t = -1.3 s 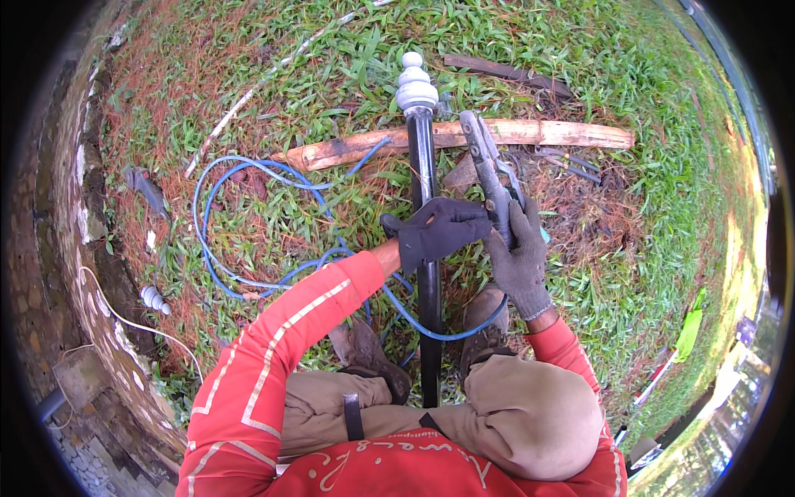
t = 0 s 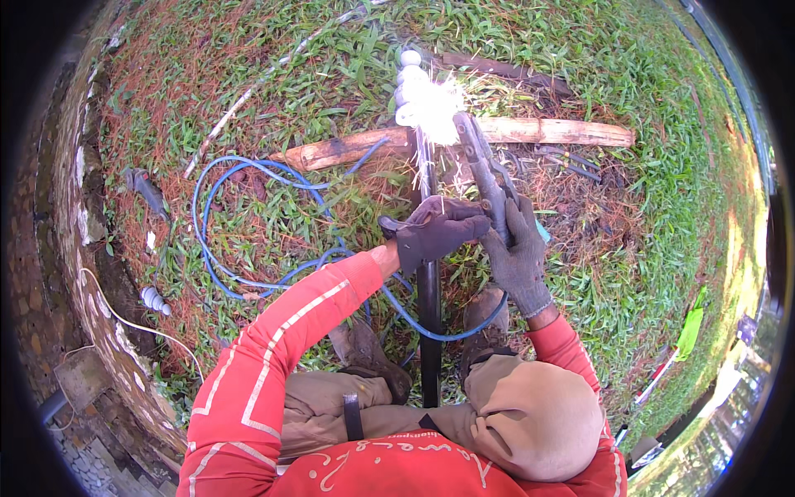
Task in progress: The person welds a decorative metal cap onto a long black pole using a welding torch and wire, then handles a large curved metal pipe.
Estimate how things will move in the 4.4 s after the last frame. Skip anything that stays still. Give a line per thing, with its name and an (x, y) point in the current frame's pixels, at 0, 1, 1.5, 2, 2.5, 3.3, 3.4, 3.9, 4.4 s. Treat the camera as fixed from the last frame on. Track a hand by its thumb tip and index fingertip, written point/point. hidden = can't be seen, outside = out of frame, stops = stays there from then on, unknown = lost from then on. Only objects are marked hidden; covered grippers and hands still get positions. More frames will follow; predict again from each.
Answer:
welding electrode holder with blue cable: (487, 181) (489, 178) (488, 179) (489, 178) (490, 179) (459, 181) stops
left hand: (487, 219)/(491, 222) (487, 227)/(487, 231) (486, 226)/(484, 230) (487, 222)/(489, 226) (495, 238)/(494, 234) (489, 230)/(495, 223) (488, 229)/(495, 223) (491, 223)/(500, 222) (491, 223)/(493, 230)
right hand: (484, 227)/(494, 198) (492, 224)/(499, 198) (489, 229)/(498, 199) (484, 227)/(495, 201) (497, 229)/(515, 193) (492, 232)/(486, 193) (490, 231)/(484, 192) (491, 231)/(486, 192) (491, 229)/(481, 187)

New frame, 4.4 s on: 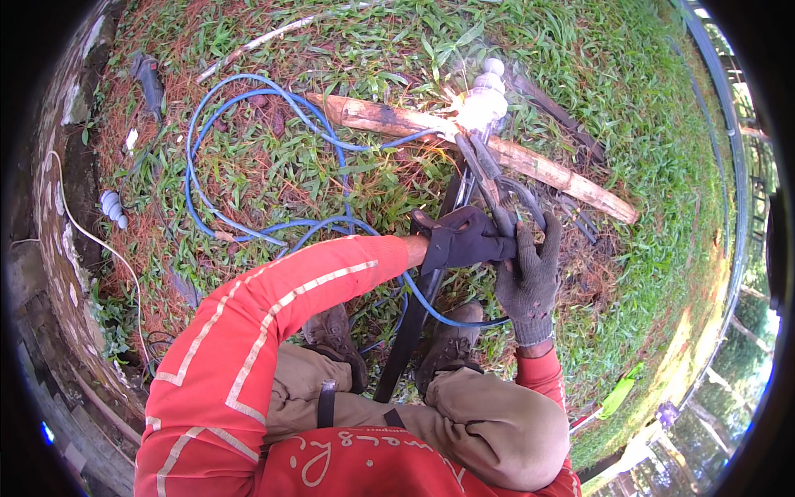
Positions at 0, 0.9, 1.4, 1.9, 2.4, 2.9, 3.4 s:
welding electrode holder with blue cable: (496, 201) (492, 203) (493, 202) (490, 201) (480, 195) (375, 99) (183, 59)
left hand: (513, 249)/(507, 255) (512, 251)/(508, 255) (516, 253)/(509, 253) (513, 249)/(506, 257) (512, 251)/(513, 237) (396, 145)/(396, 134) (215, 82)/(222, 75)
right hand: (511, 255)/(524, 216) (512, 258)/(521, 219) (511, 257)/(522, 217) (509, 258)/(520, 219) (515, 260)/(539, 229) (576, 242)/(592, 213) (568, 237)/(578, 227)

